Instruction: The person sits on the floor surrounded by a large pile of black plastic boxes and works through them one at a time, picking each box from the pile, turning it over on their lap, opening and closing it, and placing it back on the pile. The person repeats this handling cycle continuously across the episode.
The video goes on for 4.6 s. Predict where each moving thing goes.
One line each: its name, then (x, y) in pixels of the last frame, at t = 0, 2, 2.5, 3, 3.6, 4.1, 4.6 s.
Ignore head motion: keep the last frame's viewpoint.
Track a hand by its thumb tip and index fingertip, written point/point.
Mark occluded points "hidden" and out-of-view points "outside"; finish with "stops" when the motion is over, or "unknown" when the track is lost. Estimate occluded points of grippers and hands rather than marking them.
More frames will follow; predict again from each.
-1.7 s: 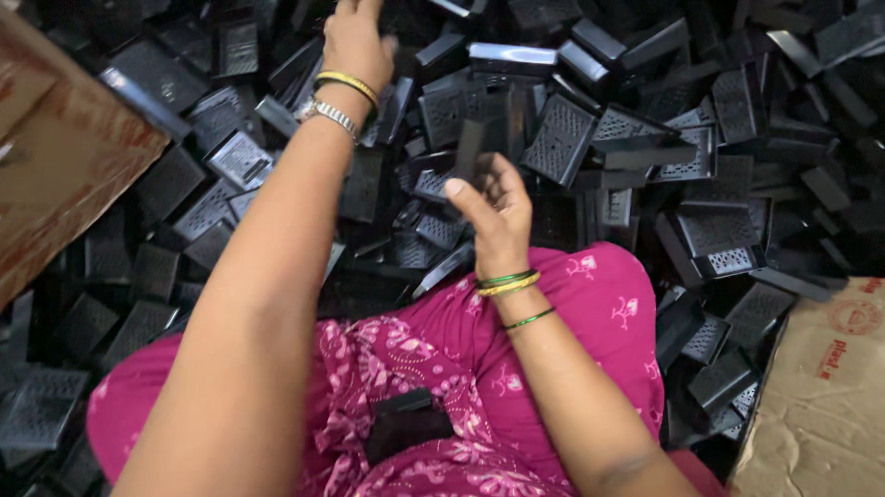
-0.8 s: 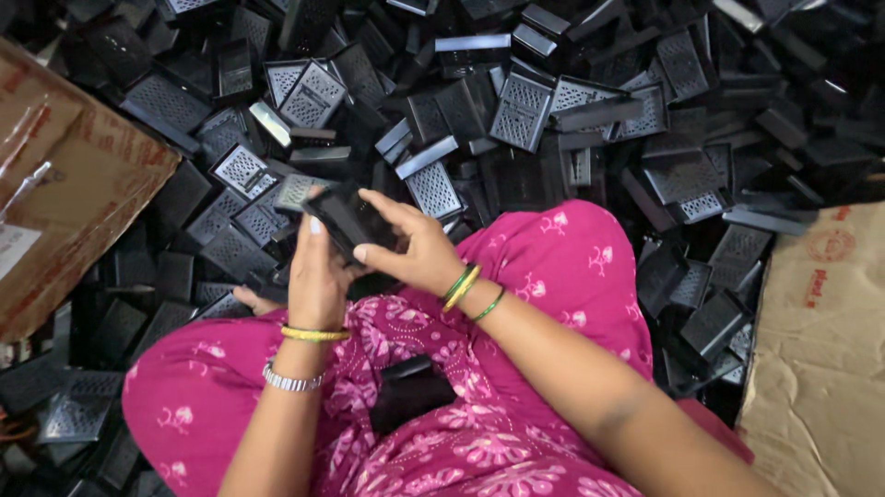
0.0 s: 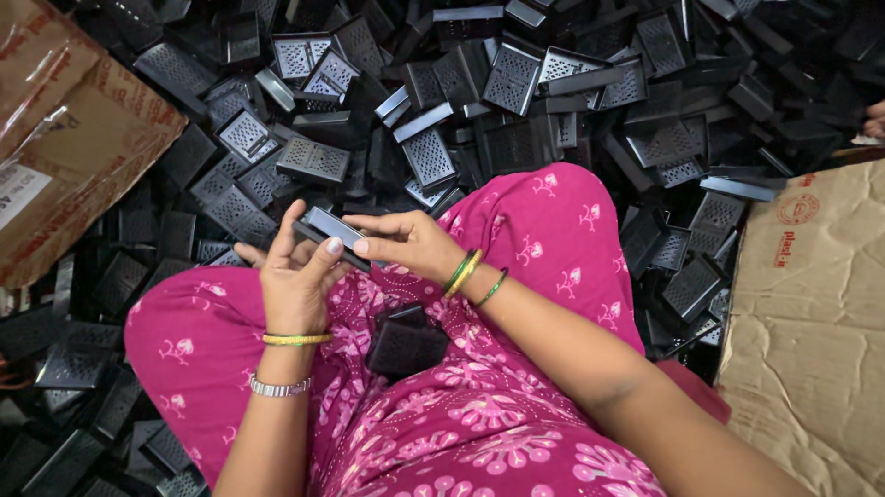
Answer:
black plastic box half: (336, 232) (409, 341) stops
black perforated plastic box: hidden hidden (385, 207) (392, 132) (378, 120) (357, 204) (336, 250)
black perforated box half: hidden hidden hidden hidden (353, 140) (335, 237) (325, 259)
right hand: (363, 248)/(346, 220) (437, 152)/(425, 124) (395, 208)/(397, 162) (387, 161)/(408, 122) (371, 144)/(379, 105) (362, 230)/(353, 200) (355, 280)/(333, 229)

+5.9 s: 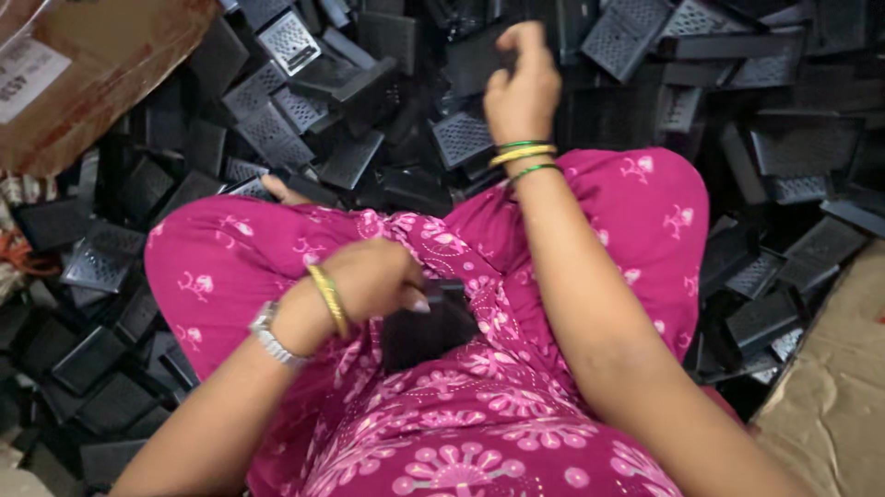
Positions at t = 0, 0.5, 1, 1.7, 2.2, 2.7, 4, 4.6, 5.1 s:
black plastic box half: (440, 318) (440, 318) (440, 318) (440, 318) (440, 318) (440, 318) (440, 318) (424, 325) (410, 333)
black perforated plastic box: (408, 329) (372, 316) (372, 316) (372, 316) (372, 316) (372, 316) (372, 316) (380, 307) (340, 301)
black plastic box half: (480, 62) (503, 68) (508, 52) (562, 7) (532, 25) (392, 159) (387, 199) (430, 314) (412, 322)
black perforated box half: hidden hidden hidden hidden (410, 67) (356, 139) (377, 205) hidden hidden
left hand: (411, 307)/(409, 286) (351, 168)/(312, 148) unknown
right hand: (505, 72)/(507, 39) (548, 61)/(541, 21) (553, 52)/(554, 13) (614, 2)/(602, 8) (589, 10)/(584, 7) (393, 211)/(400, 140) (401, 228)/(387, 193) (442, 346)/(442, 298) (426, 361)/(397, 293)

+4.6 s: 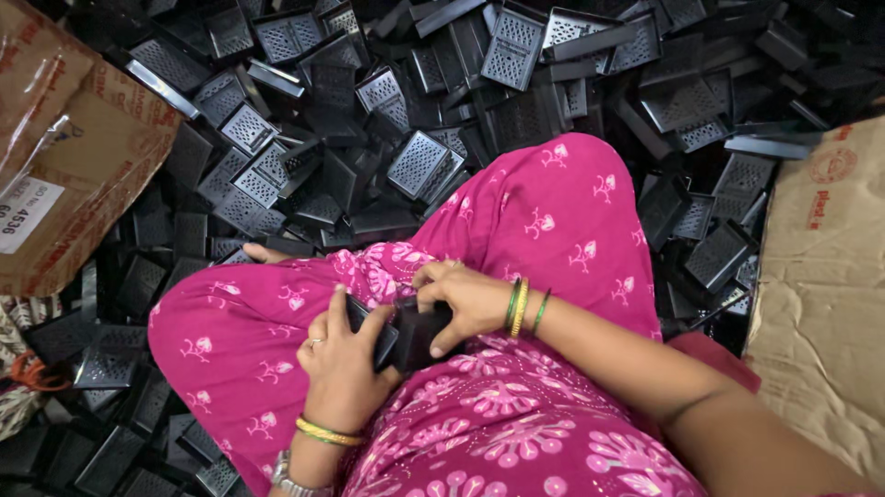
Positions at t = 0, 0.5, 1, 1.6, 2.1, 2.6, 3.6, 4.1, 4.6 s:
black plastic box half: (415, 339) (405, 350) (461, 327) (529, 307) hidden hidden hidden hidden hidden
closed black plastic box: hidden hidden (452, 342) (526, 322) hidden hidden hidden hidden hidden
black perforated plastic box: (371, 331) (332, 334) (411, 326) (499, 318) hidden hidden hidden hidden hidden
black plastic box half: (419, 329) (405, 340) (467, 313) (548, 310) hidden hidden hidden hidden hidden
black plastic box half: hidden hidden hidden hidden hidden hidden (384, 94) outside outside
left hand: (395, 370)/(384, 301) (349, 347)/(323, 305) (407, 307)/(398, 264) (450, 259)/(483, 220) (559, 226)/(567, 212) (379, 220)/(386, 213) (375, 81)/(356, 84) outside (370, 166)/(374, 153)
right hand: (437, 354)/(426, 312) (426, 373)/(385, 318) (460, 322)/(448, 235) (538, 375)/(571, 261) (860, 249)/outside unknown

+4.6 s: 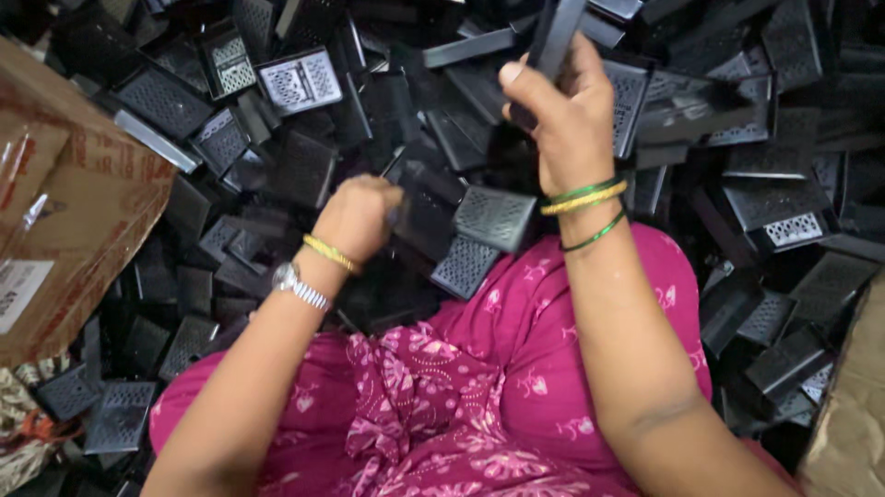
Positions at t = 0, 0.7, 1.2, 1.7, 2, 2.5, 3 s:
black plastic box half: (550, 55) (572, 46) (555, 51) (544, 58) (515, 64) (331, 299) (386, 339)
black perforated box half: hidden hidden hidden hidden (382, 112) (314, 282) (344, 360)
left hand: (389, 219)/(394, 206) (444, 65)/(415, 32) (376, 123)/(363, 124) (375, 58)/(366, 59) (387, 131)/(365, 131) (309, 282)/(302, 249) (348, 375)/(298, 308)
right hand: (511, 72)/(531, 32) (535, 59)/(562, 21) (522, 65)/(540, 39) (510, 71)/(529, 38) (480, 91)/(507, 38) (332, 354)/(312, 236) (388, 382)/(374, 304)

